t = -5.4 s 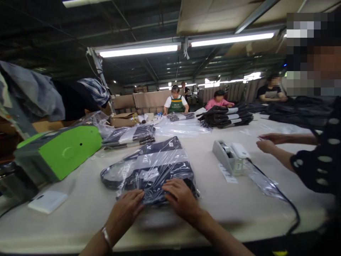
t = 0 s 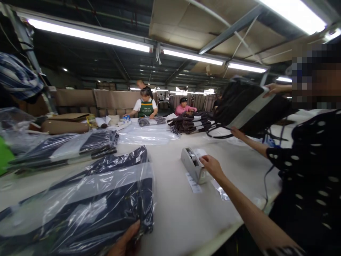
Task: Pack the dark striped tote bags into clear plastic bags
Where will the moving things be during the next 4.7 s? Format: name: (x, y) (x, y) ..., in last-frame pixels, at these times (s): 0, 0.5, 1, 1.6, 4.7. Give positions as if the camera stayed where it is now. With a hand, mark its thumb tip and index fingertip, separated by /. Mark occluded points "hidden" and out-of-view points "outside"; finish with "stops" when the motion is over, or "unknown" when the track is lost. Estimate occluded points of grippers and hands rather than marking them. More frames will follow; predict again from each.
dark tote bags in clear plastic bag: (88, 203) (87, 205) (86, 207) (91, 208) outside

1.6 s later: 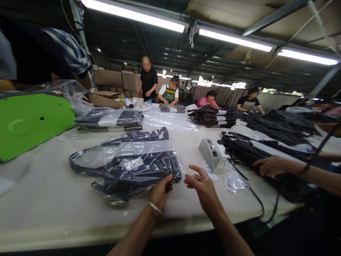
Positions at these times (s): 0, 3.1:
dark tote bags in clear plastic bag: (133, 162) (109, 181)
left hand: (173, 175)/(171, 177) outside
right hand: (188, 175)/(189, 169) (167, 198)/(163, 184)

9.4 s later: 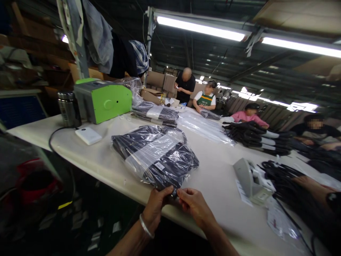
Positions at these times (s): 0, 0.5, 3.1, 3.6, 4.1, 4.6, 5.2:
dark tote bags in clear plastic bag: (156, 155) (157, 156) (178, 140) (191, 99) (156, 108) stops
left hand: (174, 187)/(174, 188) (171, 187)/(173, 190) (145, 152)/(146, 155) (150, 88)/(152, 92) (136, 104)/(134, 102) (153, 112)/(159, 109) (154, 113)/(157, 113)
right hand: (178, 189)/(180, 198) (174, 193)/(177, 187) unknown

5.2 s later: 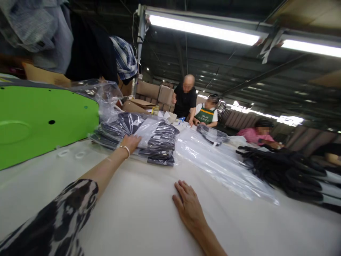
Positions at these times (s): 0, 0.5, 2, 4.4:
dark tote bag bundle with white band: (296, 165) (296, 165) (296, 165) outside
left hand: (135, 140)/(141, 138) (160, 189)/(166, 175) outside/(224, 228) (240, 228)/(246, 211)

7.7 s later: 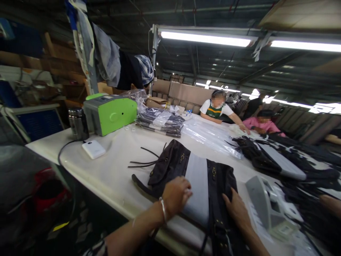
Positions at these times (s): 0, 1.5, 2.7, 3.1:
dark tote bag bundle with white band: (194, 186) (191, 180) (197, 185) (191, 186)
left hand: (192, 196)/(191, 192) (162, 158)/(164, 159) (178, 168)/(178, 168) (168, 162)/(169, 163)
right hand: (225, 191)/(232, 185) (188, 150)/(188, 150) (195, 155)/(196, 151) (186, 155)/(189, 153)

